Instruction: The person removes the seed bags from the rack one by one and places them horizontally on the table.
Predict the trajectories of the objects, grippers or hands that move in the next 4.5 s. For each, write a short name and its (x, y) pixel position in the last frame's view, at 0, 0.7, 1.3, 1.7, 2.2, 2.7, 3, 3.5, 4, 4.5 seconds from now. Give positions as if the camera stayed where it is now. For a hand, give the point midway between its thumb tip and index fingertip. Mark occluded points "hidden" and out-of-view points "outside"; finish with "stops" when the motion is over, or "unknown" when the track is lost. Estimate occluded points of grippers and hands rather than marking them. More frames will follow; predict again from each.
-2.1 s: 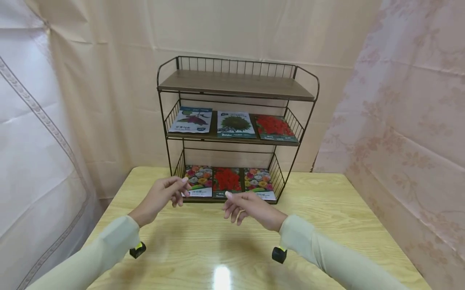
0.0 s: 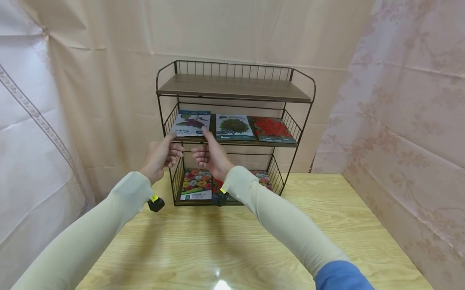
purple flower seed packet: (192, 123) (193, 126) (194, 130) (194, 130) (192, 136) (190, 147) (190, 154) (188, 165) (184, 176) (182, 185)
left hand: (180, 140) (181, 141) (181, 145) (182, 149) (178, 160) (173, 175) (172, 183) (167, 198) (163, 210) (159, 219)
right hand: (199, 141) (201, 146) (205, 147) (202, 152) (207, 159) (207, 173) (208, 182) (208, 195) (205, 207) (201, 216)

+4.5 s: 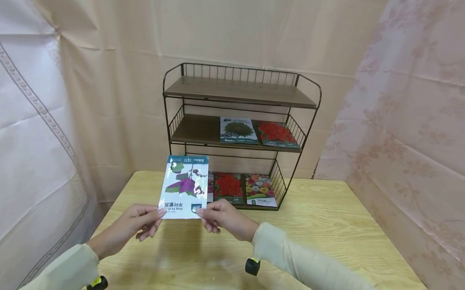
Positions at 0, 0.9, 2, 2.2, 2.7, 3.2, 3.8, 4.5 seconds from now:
purple flower seed packet: (185, 186) (177, 202) (162, 215) (160, 218) (152, 225) (147, 229) (140, 234) (134, 241)
left hand: (161, 219) (152, 236) (137, 247) (135, 249) (128, 253) (124, 255) (114, 260) (108, 267)
right hand: (203, 219) (194, 235) (175, 247) (172, 249) (163, 255) (155, 258) (148, 263) (142, 268)

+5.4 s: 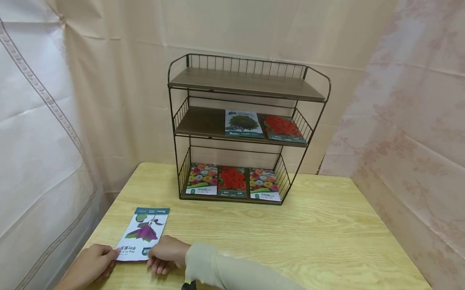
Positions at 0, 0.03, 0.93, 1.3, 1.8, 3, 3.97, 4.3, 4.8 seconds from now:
purple flower seed packet: (143, 234) (143, 234) (143, 232) (149, 248) stops
left hand: (118, 257) (118, 257) (112, 257) (121, 244) (153, 233) (199, 204) (226, 179) (229, 168) (230, 150)
right hand: (150, 261) (151, 261) (152, 262) (153, 253) (160, 238) (223, 208) (252, 182) (260, 175) (257, 162)

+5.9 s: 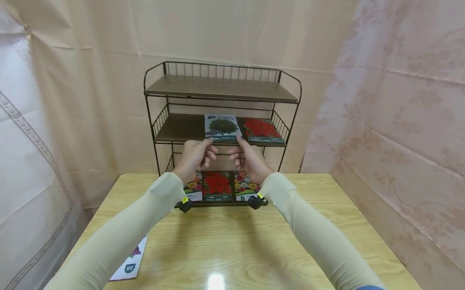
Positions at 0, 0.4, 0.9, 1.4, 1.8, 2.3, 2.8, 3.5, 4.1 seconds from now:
sunflower seed packet: (223, 127) (225, 129) (226, 131) (227, 131) (227, 134) (225, 138) (223, 143) (219, 154) (216, 162)
left hand: (215, 145) (214, 144) (217, 145) (216, 148) (214, 153) (212, 162) (209, 169) (204, 183) (200, 193)
right hand: (234, 144) (236, 145) (239, 145) (241, 149) (241, 153) (240, 159) (239, 166) (237, 181) (235, 192)

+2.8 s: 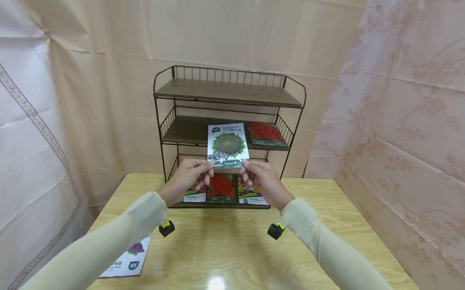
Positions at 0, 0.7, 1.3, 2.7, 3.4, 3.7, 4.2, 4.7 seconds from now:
sunflower seed packet: (228, 145) (224, 155) (221, 163) (210, 182) (206, 192) (202, 195) (197, 204) (192, 211)
left hand: (214, 170) (209, 183) (205, 193) (191, 214) (187, 223) (184, 226) (178, 234) (173, 240)
right hand: (243, 168) (240, 182) (239, 192) (229, 214) (225, 224) (221, 226) (215, 236) (208, 242)

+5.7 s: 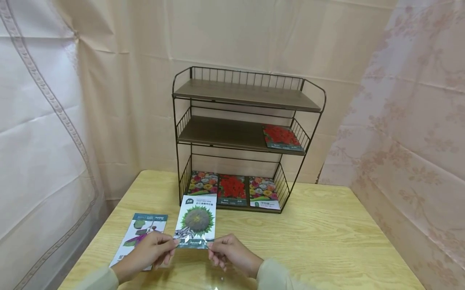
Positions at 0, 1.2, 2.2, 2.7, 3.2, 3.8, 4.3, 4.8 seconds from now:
sunflower seed packet: (196, 221) (188, 229) (183, 235) (180, 237) (177, 239) stops
left hand: (177, 249) (171, 253) (166, 259) (162, 261) (159, 267) (156, 268) (155, 266) (169, 245)
right hand: (210, 253) (201, 256) (195, 260) (190, 262) (187, 267) (188, 271) (194, 265) (204, 245)

